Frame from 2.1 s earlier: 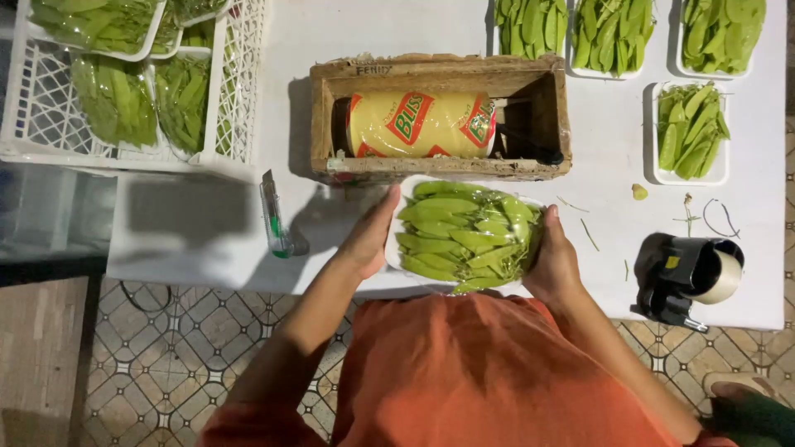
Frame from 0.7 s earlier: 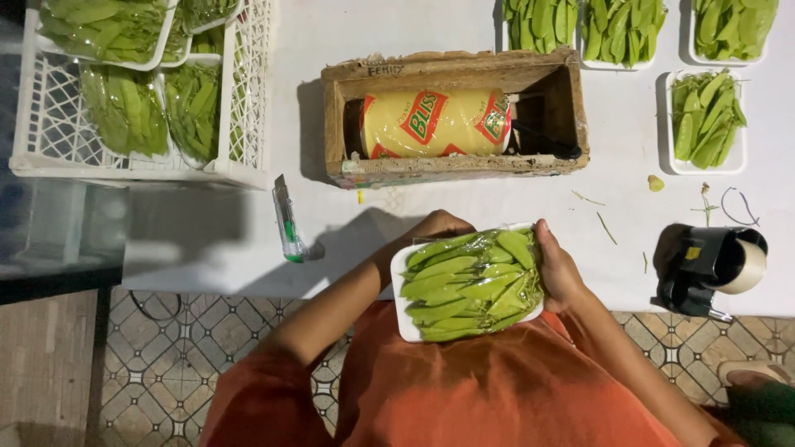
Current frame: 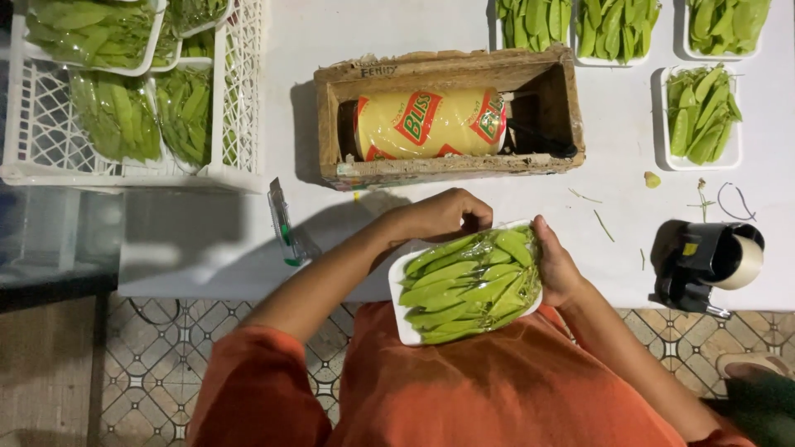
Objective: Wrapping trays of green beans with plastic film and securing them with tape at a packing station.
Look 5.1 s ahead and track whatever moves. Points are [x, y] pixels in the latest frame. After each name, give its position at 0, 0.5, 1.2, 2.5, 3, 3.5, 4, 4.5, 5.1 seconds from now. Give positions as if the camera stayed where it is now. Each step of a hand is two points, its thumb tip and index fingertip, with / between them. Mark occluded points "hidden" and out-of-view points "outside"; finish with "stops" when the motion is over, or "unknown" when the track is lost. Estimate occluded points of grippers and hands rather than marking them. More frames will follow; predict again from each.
white foam tray of green beans wrapped in film: [467, 283] [471, 281] [474, 289] [470, 291] [469, 296] [469, 295] [468, 300] [467, 298] [472, 293]
left hand: [483, 247]/[482, 241] [485, 214]/[483, 219] [508, 239]/[481, 244] [499, 238]/[491, 243] [486, 210]/[478, 221] [488, 234]/[487, 246] [480, 218]/[475, 229] [498, 254]/[505, 257] [493, 249]/[496, 257]
right hand: [532, 211]/[492, 220] [549, 223]/[496, 233] [551, 234]/[503, 244] [550, 235]/[498, 251] [553, 231]/[502, 249] [552, 237]/[500, 251] [559, 244]/[507, 258] [554, 238]/[511, 245] [556, 229]/[506, 249]

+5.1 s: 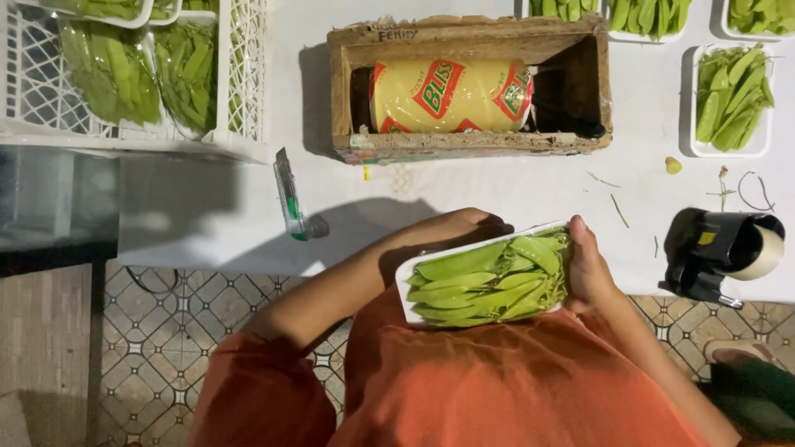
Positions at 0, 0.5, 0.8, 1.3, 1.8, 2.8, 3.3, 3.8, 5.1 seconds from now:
white foam tray of green beans wrapped in film: [484, 276] [487, 275] [487, 276] [489, 281] [484, 280] [476, 280] [466, 272] [441, 197] [468, 194]
left hand: [512, 232]/[512, 239] [472, 226]/[466, 235] [450, 241]/[439, 253] [445, 239]/[434, 250] [458, 246]/[452, 257] [430, 210]/[447, 206] [503, 266]/[470, 229] [413, 176]/[396, 158] [445, 221]/[428, 201]
right hand: [578, 214]/[521, 232] [581, 209]/[518, 233] [585, 216]/[522, 237] [589, 222]/[527, 238] [584, 224]/[522, 240] [559, 213]/[506, 231] [512, 178]/[501, 195] [577, 152]/[526, 147] [577, 201]/[521, 176]

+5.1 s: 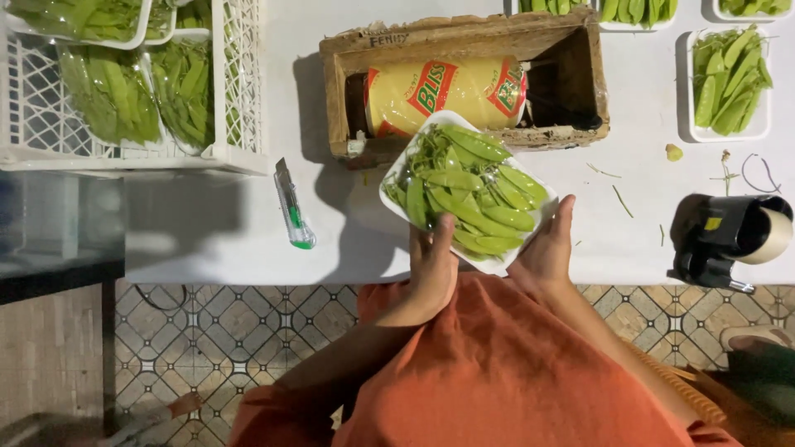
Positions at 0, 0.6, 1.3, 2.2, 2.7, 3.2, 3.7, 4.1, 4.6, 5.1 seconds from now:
white foam tray of green beans wrapped in film: [468, 192] [477, 256] [466, 258] [464, 259] [465, 269] [464, 275] [464, 274] [467, 273] [472, 270] [479, 266]
left hand: [447, 221]/[429, 202] [419, 288]/[414, 305] [486, 219]/[467, 226] [477, 218]/[464, 223] [478, 189]/[470, 196] [466, 174]/[462, 183] [487, 232]/[484, 238] [478, 230]/[498, 244] [472, 229]/[489, 239] [440, 194]/[455, 208]
right hand: [579, 194]/[520, 172] [559, 202]/[500, 215] [541, 194]/[501, 215] [539, 192]/[497, 226] [540, 205]/[501, 236] [543, 225]/[509, 245] [547, 219]/[502, 230] [554, 221]/[503, 230] [560, 212]/[491, 217] [564, 210]/[506, 228]

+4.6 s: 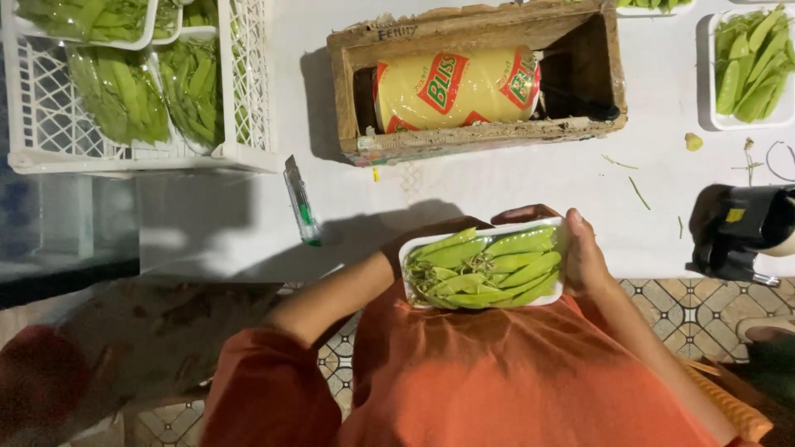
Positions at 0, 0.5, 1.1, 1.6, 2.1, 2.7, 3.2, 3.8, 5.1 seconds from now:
white foam tray of green beans wrapped in film: [483, 264] [490, 261] [488, 260] [488, 260] [485, 261] [481, 264] [482, 261] [494, 250] [562, 204]
left hand: [482, 223]/[500, 232] [450, 188]/[465, 201] [446, 222]/[455, 217] [442, 229]/[449, 227] [438, 236]/[458, 221] [469, 235]/[472, 231] [434, 209]/[461, 204] [394, 209]/[414, 183] [535, 200]/[511, 183]
right hand: [573, 204]/[501, 210] [578, 202]/[517, 221] [573, 197]/[508, 219] [573, 198]/[518, 217] [564, 200]/[507, 221] [563, 199]/[521, 216] [571, 202]/[494, 219] [598, 217]/[508, 212] [512, 259]/[568, 208]

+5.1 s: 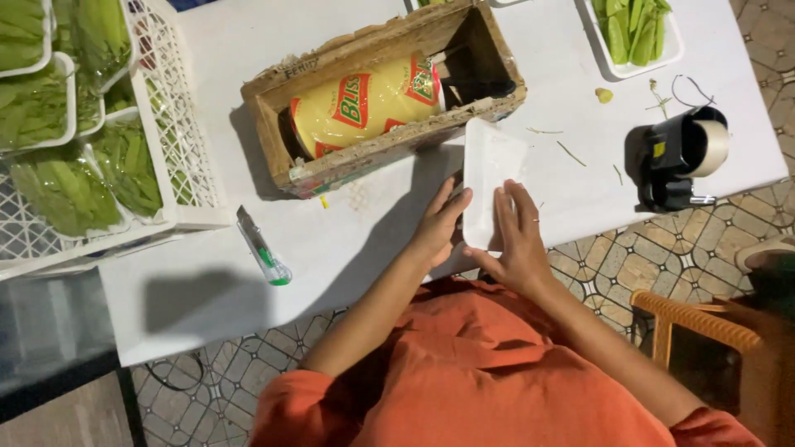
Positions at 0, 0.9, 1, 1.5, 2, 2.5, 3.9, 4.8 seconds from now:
white foam tray of green beans wrapped in film: [492, 184] [498, 194] [500, 193] stops
black tape dispenser: [681, 156] [681, 156] [681, 156] [642, 134] [594, 143] [598, 141] [607, 139] [607, 139]
strip of clear tape: hidden hidden hidden hidden hidden hidden [618, 230] [531, 188]
left hand: [469, 187]/[451, 178] [477, 193]/[454, 196] [471, 194]/[475, 205] [471, 205]/[454, 192] [595, 201]/[590, 175] [592, 197]/[599, 180] [604, 195]/[603, 200] [518, 152]/[522, 146]
right hand: [465, 247]/[498, 186] [602, 186]/[651, 137] [650, 164]/[757, 111] [625, 136]/[702, 79] [619, 152]/[622, 161] [625, 174]/[626, 177] [623, 270]/[619, 275] [540, 232]/[546, 225]

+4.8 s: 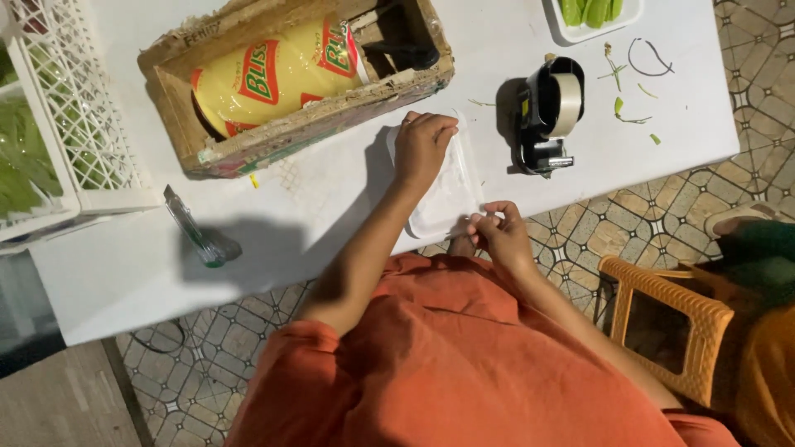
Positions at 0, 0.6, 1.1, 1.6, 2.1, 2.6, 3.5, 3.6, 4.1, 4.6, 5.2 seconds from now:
strip of clear tape: hidden hidden hidden hidden hidden hidden hidden hidden [558, 191] [545, 219] [549, 220]
left hand: [455, 130]/[458, 124] [454, 130]/[456, 124] [453, 130]/[454, 110] [452, 130]/[454, 127] [445, 125]/[447, 114] [446, 129]/[448, 117] [526, 184]/[532, 161] [543, 186]/[544, 160] [550, 172]/[545, 160] [534, 169]/[537, 172] [561, 173]/[564, 170]
right hand: [476, 215]/[484, 208] [463, 208]/[477, 212] [464, 212]/[478, 219] [465, 215]/[477, 220] [429, 177]/[452, 135] [443, 247]/[452, 196] [556, 151]/[549, 153] [551, 150]/[549, 153] [564, 208]/[557, 211] [549, 258]/[543, 261] [550, 254]/[544, 257]

